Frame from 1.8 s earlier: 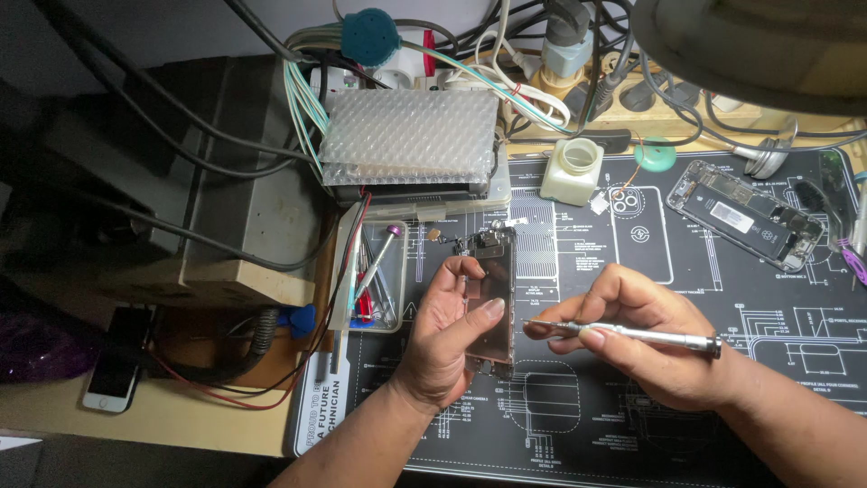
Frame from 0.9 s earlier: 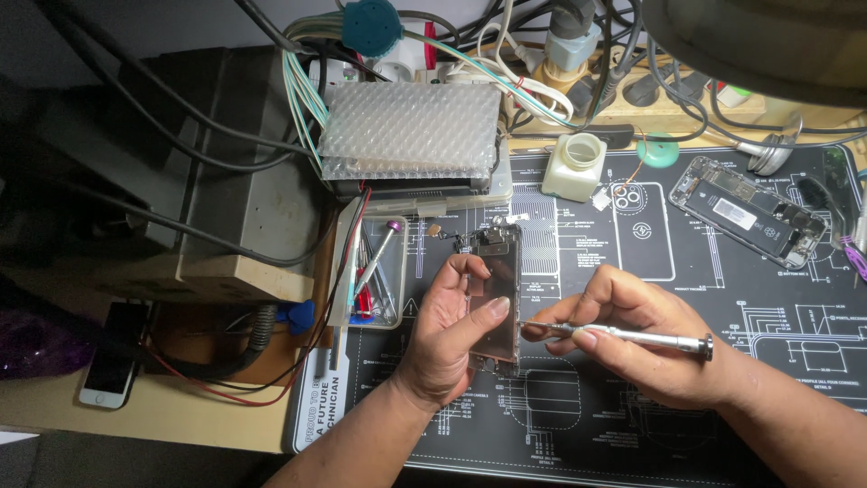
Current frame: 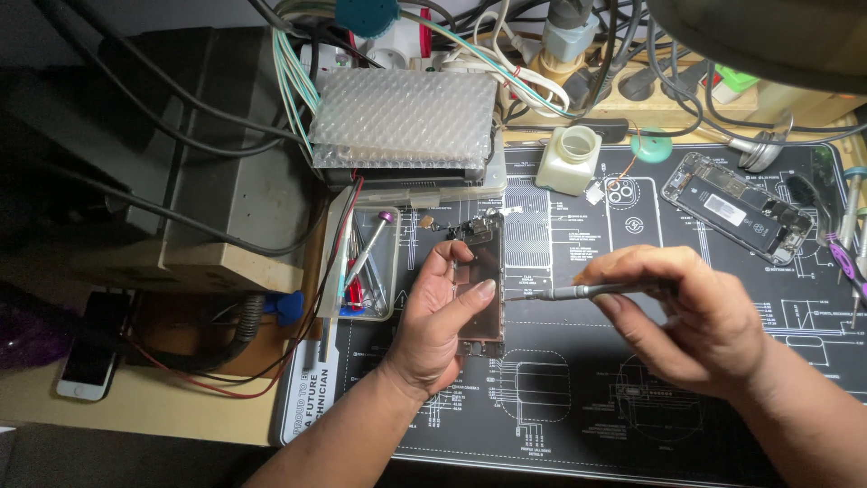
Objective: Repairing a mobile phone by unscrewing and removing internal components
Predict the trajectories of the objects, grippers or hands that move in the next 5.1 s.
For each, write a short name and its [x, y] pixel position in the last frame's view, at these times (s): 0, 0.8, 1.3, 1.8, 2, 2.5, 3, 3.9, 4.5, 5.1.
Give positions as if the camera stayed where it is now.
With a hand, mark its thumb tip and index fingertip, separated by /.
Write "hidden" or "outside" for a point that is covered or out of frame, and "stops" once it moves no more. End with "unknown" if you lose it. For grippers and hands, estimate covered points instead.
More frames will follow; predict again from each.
phone display assembly: [480, 289] [482, 290] [484, 292] [478, 267] [482, 271] [449, 300] [450, 296] [504, 331] stops
silver precision screwdriver: [596, 289] [608, 299] [609, 302] [678, 243] [640, 248] [619, 260] [649, 255] [605, 251] stops
left hand: [489, 286]/[468, 261] [494, 293]/[472, 267] [495, 295]/[472, 256] [477, 282]/[479, 268] [462, 299]/[477, 264] [439, 288]/[431, 264] [438, 264]/[440, 244] [513, 297]/[517, 280] stops
right hand: [608, 308]/[617, 271] [612, 325]/[617, 294] [608, 316]/[601, 302] [676, 244]/[674, 242] [615, 272]/[618, 259] [582, 279]/[575, 277] [605, 269]/[590, 267] [584, 259]/[573, 256] [580, 262]/[574, 262] [579, 266]/[573, 268]

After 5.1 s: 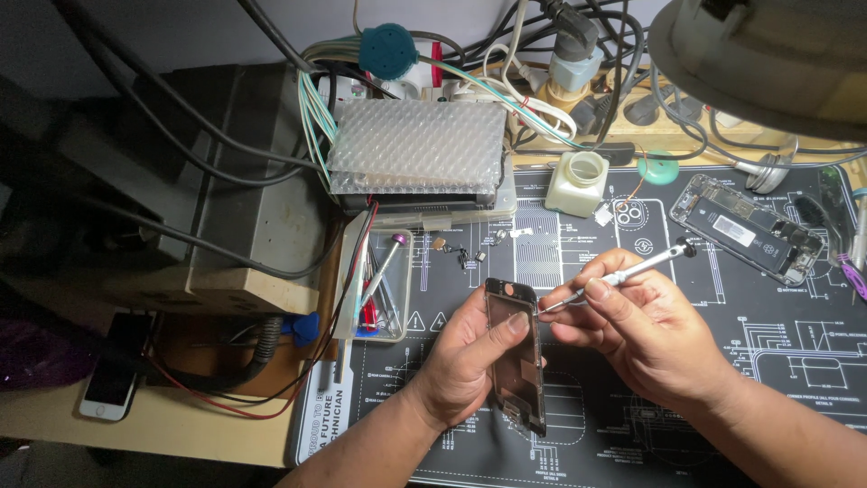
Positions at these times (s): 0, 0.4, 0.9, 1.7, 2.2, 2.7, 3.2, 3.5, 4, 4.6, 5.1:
silver precision screwdriver: [619, 278] [622, 280] [630, 299] [618, 289] [616, 291] [622, 295] [623, 297] [624, 297] [633, 283] [630, 285] [629, 292]
left hand: [524, 319]/[525, 305] [522, 318]/[524, 302] [522, 316]/[523, 304] [551, 339]/[533, 316] [550, 332]/[533, 330] [547, 332]/[523, 335] [549, 332]/[523, 333] [551, 332]/[525, 333] [512, 316]/[497, 302] [519, 320]/[502, 306] [518, 320]/[501, 306]
right hand: [590, 288]/[584, 290] [591, 294]/[584, 288] [591, 314]/[585, 305] [583, 304]/[574, 306] [578, 306]/[572, 305] [584, 309]/[576, 310] [580, 310]/[572, 311] [580, 310]/[572, 309] [600, 292]/[596, 281] [595, 296]/[592, 287] [590, 300]/[587, 293]

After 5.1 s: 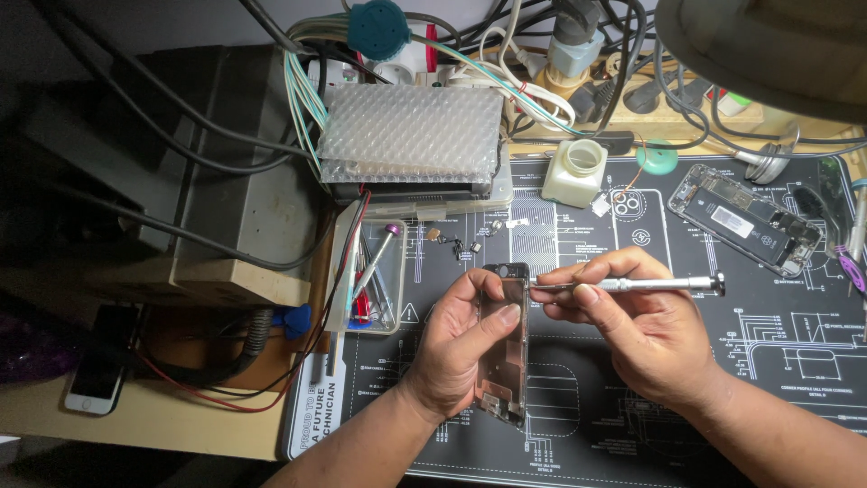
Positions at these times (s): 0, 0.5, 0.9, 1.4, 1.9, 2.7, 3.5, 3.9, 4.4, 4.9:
phone display assembly: [503, 343] [509, 346] [511, 351] [504, 344] [508, 347] [512, 348] [508, 344] [477, 316] [473, 306] [479, 308]
silver precision screwdriver: [627, 285] [636, 288] [641, 286] [628, 284] [635, 292] [638, 297] [647, 294] [651, 262] [624, 280] [650, 274]
left hand: [513, 313]/[497, 298] [525, 319]/[505, 308] [529, 322]/[509, 306] [519, 316]/[500, 301] [527, 320]/[505, 309] [530, 322]/[511, 313] [525, 321]/[506, 312] [487, 297]/[469, 252] [473, 284]/[473, 271] [486, 292]/[483, 266]
right hand: [587, 293]/[584, 285] [585, 297]/[581, 285] [578, 306]/[698, 215] [644, 296]/[667, 282] [646, 318]/[645, 282] [648, 313]/[651, 305] [653, 309]/[661, 266] [629, 281]/[627, 277] [596, 303]/[581, 289] [616, 294]/[597, 282]

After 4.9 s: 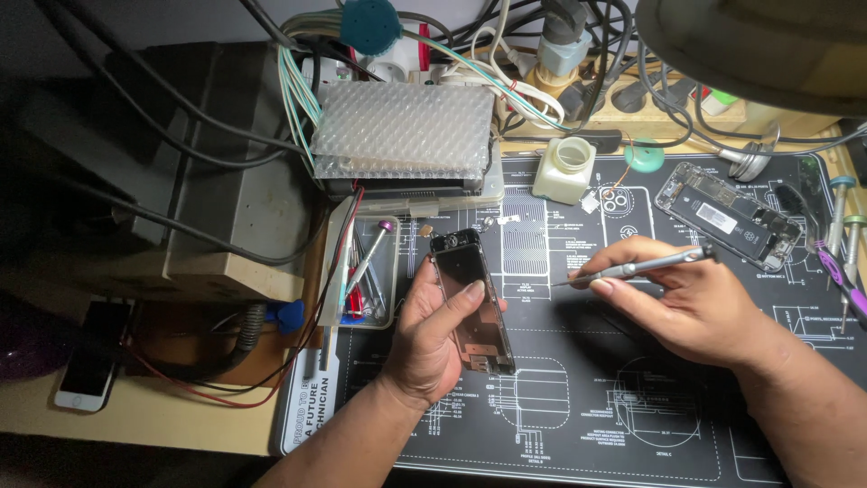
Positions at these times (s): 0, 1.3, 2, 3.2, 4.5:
phone display assembly: [471, 302] [495, 325] [493, 324] [492, 320] [493, 315]
silver precision screwdriver: [637, 267] [602, 284] [603, 286] [614, 299] [612, 322]
left hand: [478, 286]/[475, 261] [504, 308]/[512, 281] [501, 306]/[508, 283] [499, 303]/[507, 274] [504, 298]/[504, 262]
right hand: [604, 287]/[587, 276] [574, 301]/[565, 297] [576, 304]/[569, 299] [577, 316]/[570, 308] [555, 333]/[549, 308]

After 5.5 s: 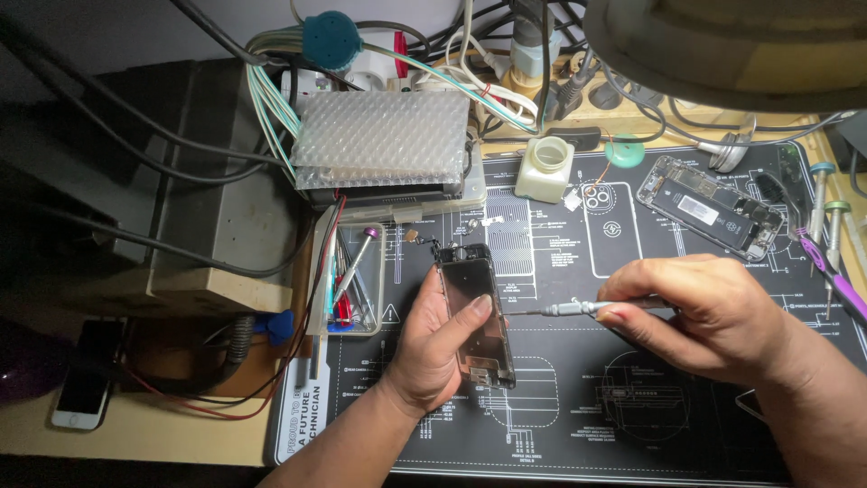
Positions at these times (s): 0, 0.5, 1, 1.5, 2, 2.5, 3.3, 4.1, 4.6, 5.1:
phone display assembly: [475, 316] [478, 319] [477, 318] [476, 314] [459, 300] [419, 276] [436, 278] [419, 288] [476, 317] [479, 298]
silver precision screwdriver: [596, 308] [597, 314] [596, 313] [594, 310] [667, 257] [648, 239] [586, 259] [607, 242] [656, 237] [631, 312]
left hand: [487, 300]/[482, 272] [492, 305]/[486, 262] [492, 305]/[484, 261] [491, 301]/[480, 269] [479, 308]/[462, 251] [425, 288]/[430, 265] [468, 323]/[444, 259] [399, 289]/[419, 268] [475, 319]/[482, 289] [494, 277]/[496, 262]
right hand: [610, 317]/[608, 308] [608, 319]/[615, 319] [603, 326]/[604, 314] [595, 327]/[585, 308] [662, 268]/[667, 258] [606, 260]/[598, 255] [552, 263]/[551, 257] [574, 242]/[584, 234] [634, 224]/[616, 237] [642, 334]/[643, 317]

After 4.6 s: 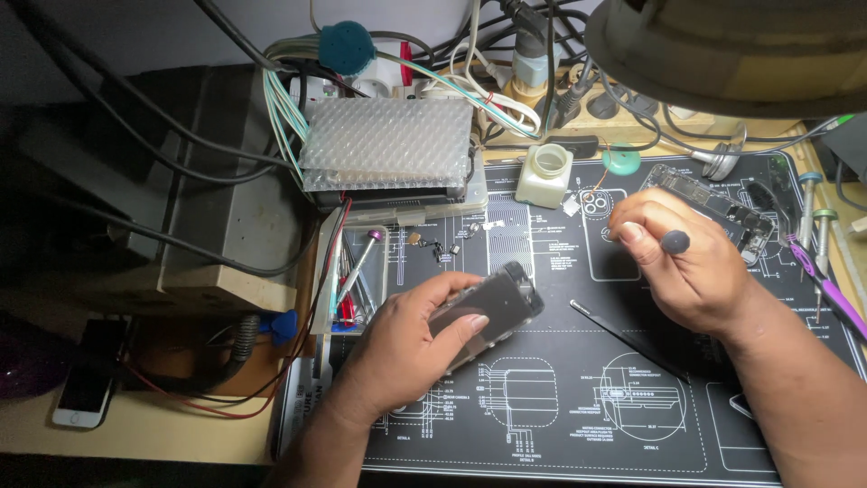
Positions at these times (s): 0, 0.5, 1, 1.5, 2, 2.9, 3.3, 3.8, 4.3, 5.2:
phone display assembly: [478, 317] [481, 300] [482, 304] [478, 300] [508, 321] stops
silver precision screwdriver: [653, 240] [629, 315] [585, 349] [571, 355] [595, 265] [594, 266] [599, 268] [604, 265] [603, 268] [618, 265]
left hand: [478, 318]/[484, 290] [495, 279]/[498, 265] [492, 284]/[492, 273] [502, 339]/[501, 266] [525, 358]/[531, 294] [451, 237]/[452, 229] [468, 237]/[472, 230] [462, 239]/[467, 226] [465, 232]/[460, 234] [590, 353]/[566, 356]
right hand: [631, 227]/[615, 241] [640, 335]/[641, 320] [577, 351]/[576, 334] [563, 339]/[574, 338] [595, 272]/[597, 252] [589, 275]/[599, 262] [600, 277]/[578, 251] [608, 276]/[587, 250] [608, 277]/[581, 249] [608, 265]/[595, 240]

